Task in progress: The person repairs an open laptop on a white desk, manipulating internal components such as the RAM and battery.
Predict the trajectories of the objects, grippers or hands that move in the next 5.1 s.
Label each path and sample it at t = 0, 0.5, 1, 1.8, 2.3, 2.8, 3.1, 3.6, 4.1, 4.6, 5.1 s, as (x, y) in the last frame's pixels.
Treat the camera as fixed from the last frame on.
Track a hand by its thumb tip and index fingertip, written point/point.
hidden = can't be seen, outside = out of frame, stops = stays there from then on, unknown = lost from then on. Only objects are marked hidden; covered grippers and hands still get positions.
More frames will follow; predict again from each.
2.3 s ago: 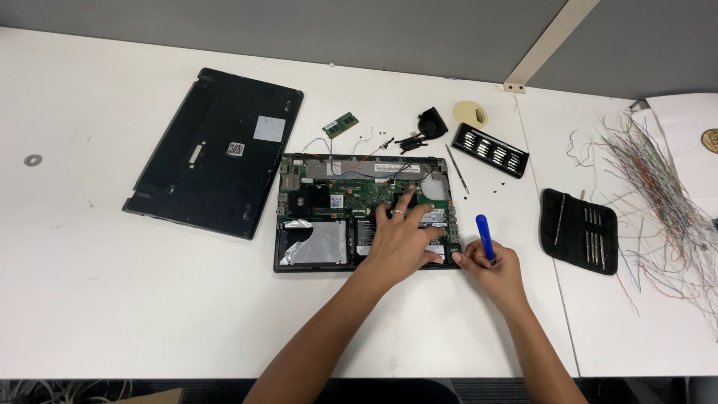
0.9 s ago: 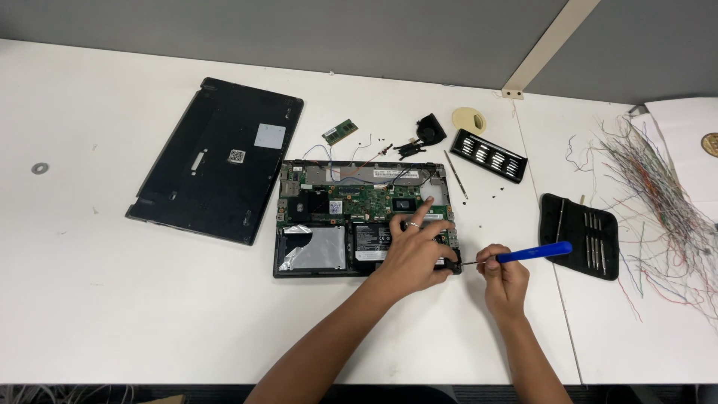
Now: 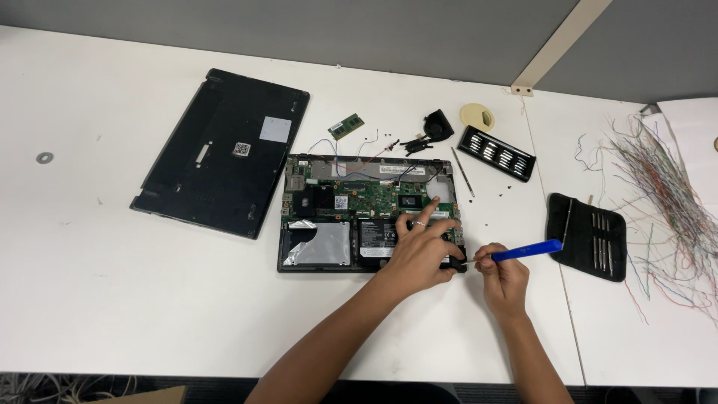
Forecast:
blue-handled screwdriver: (514, 254) (514, 252) (511, 254) (510, 256) (529, 253) (525, 253) (533, 254) (556, 204) (541, 200) (543, 199) (528, 212)
left hand: (448, 279)/(458, 265) (448, 279)/(459, 264) (449, 278)/(459, 263) (447, 276)/(458, 262) (448, 276)/(458, 263) (451, 276)/(458, 261) (451, 276)/(459, 262) (454, 275)/(460, 261) (455, 274)/(460, 260) (455, 273)/(460, 259) (462, 246)/(464, 226)
right hand: (481, 256)/(477, 257) (481, 254)/(478, 257) (479, 255)/(477, 257) (476, 254)/(477, 257) (493, 251)/(487, 254) (491, 236)/(492, 232) (498, 235)/(499, 232) (530, 202)/(522, 211) (514, 202)/(508, 210) (514, 201)/(508, 209) (518, 207)/(501, 218)

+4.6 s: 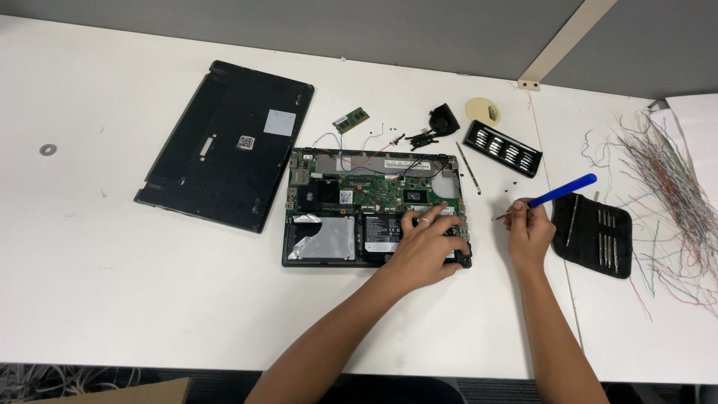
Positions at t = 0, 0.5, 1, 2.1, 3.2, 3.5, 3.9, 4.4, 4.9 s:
blue-handled screwdriver: (546, 198) (531, 210) (500, 199) (509, 216) (514, 214) (507, 213) (504, 212) (502, 210) (495, 216)
tiny black screw: (492, 219) (475, 225) hidden hidden hidden hidden hidden hidden hidden
left hand: (456, 271)/(462, 257) (464, 244)/(466, 224) (448, 221)/(449, 210) (444, 224)/(443, 212) (443, 259)/(444, 240) stops
right hand: (517, 199)/(511, 206) (521, 205)/(504, 216) (489, 197)/(471, 208) (478, 215)/(469, 215) (489, 222)/(479, 225) (480, 221)/(473, 224) (477, 219)/(471, 223) (474, 217)/(470, 223) (464, 223)/(465, 225)

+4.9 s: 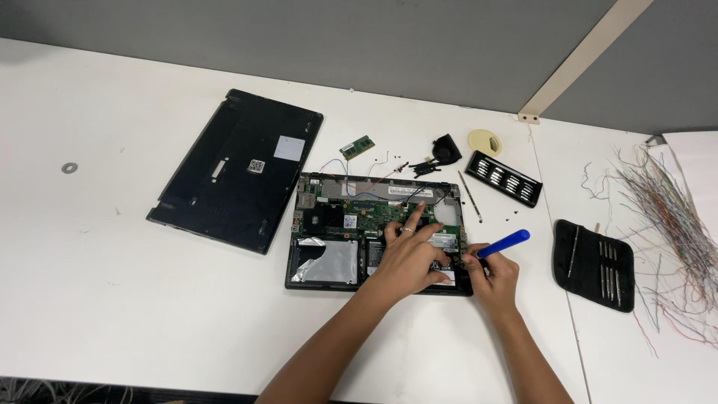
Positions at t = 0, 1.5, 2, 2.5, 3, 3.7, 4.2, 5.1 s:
blue-handled screwdriver: (497, 246) (496, 237) (500, 240) (499, 227) (498, 229) (486, 236) (487, 245) (482, 230)
left hand: (443, 287)/(446, 268) (494, 238)/(496, 207) (504, 255)/(508, 213) (495, 240)/(500, 234) (493, 247)/(493, 236) (481, 257)/(478, 241) (481, 262)/(484, 243) (471, 245)/(482, 236)
right hand: (466, 251)/(467, 253) (534, 235)/(522, 201) (504, 242)/(505, 228) (499, 231)/(501, 218) (493, 232)/(501, 221) (483, 241)/(502, 226) (495, 252)/(502, 232) (492, 228)/(499, 222)

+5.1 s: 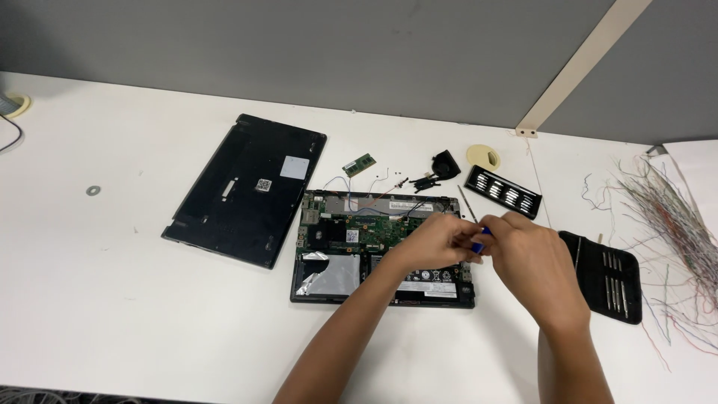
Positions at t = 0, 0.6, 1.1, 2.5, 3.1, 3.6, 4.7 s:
blue-handled screwdriver: (479, 244) (484, 246) (490, 252) (496, 241) (607, 244) (587, 230) (560, 224)
left hand: (470, 258)/(480, 249) (484, 263)/(481, 251) (487, 266)/(484, 254) (477, 244)/(487, 224) (436, 219)/(444, 206) (431, 209)/(433, 197) (459, 230)/(466, 222)
right hand: (487, 241)/(494, 235) (487, 246)/(475, 224) (493, 247)/(490, 231) (489, 245)/(494, 230) (555, 233)/(564, 235) (547, 225)/(549, 230) (528, 226)/(527, 226)

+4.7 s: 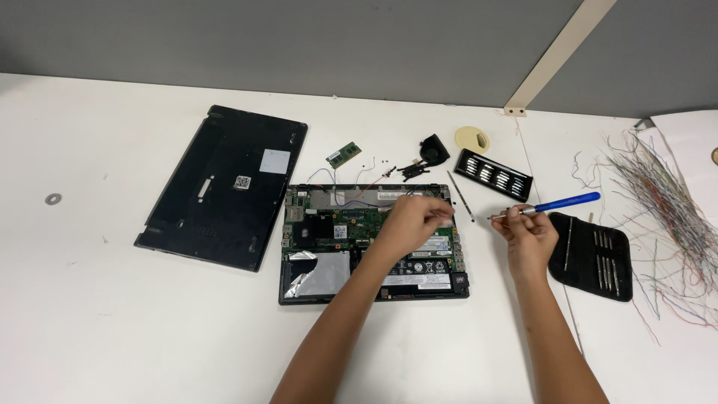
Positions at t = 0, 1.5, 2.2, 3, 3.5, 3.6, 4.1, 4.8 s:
blue-handled screwdriver: (545, 206) (517, 268) (513, 270) (538, 255) (528, 264) (522, 260) (501, 254) (490, 255)
left hand: (444, 217)/(451, 209) (449, 216)/(455, 221) (452, 217)/(457, 222) (452, 219)/(459, 218) (439, 289)/(439, 266) (442, 293)/(437, 268) stops
right hand: (513, 209)/(512, 210) (475, 239)/(475, 235) (472, 238)/(472, 234) (492, 237)/(492, 234) (484, 261)/(484, 262) (479, 262)/(479, 264) (463, 263)/(468, 265) (457, 265)/(465, 265)

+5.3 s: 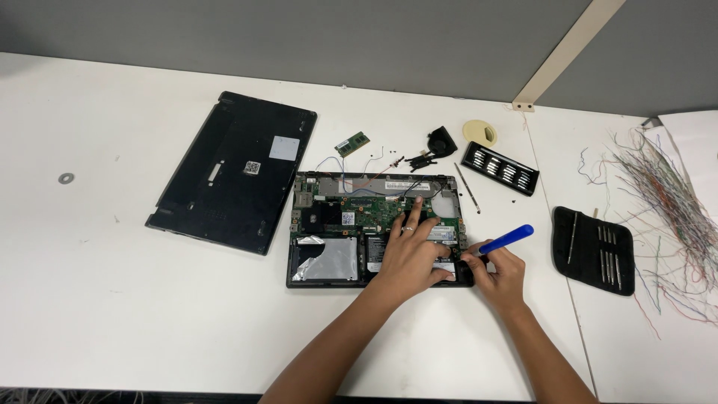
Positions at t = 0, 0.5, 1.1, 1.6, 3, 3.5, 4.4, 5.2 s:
blue-handled screwdriver: (497, 244) (495, 241) (493, 239) (490, 229) (490, 237) (488, 234) (495, 226) (525, 244)
left hand: (451, 284)/(447, 259) (449, 285)/(446, 259) (459, 235)/(468, 224) (501, 239)/(515, 218) (492, 225)/(525, 225) (494, 221)/(522, 218) (501, 224)/(525, 209) (463, 250)/(470, 247)
right hand: (464, 251)/(470, 252) (462, 253)/(469, 254) (457, 253)/(471, 255) (470, 254)/(472, 253) (465, 258)/(470, 251) (464, 255)/(467, 247) (468, 251)/(469, 246) (489, 264)/(490, 258)

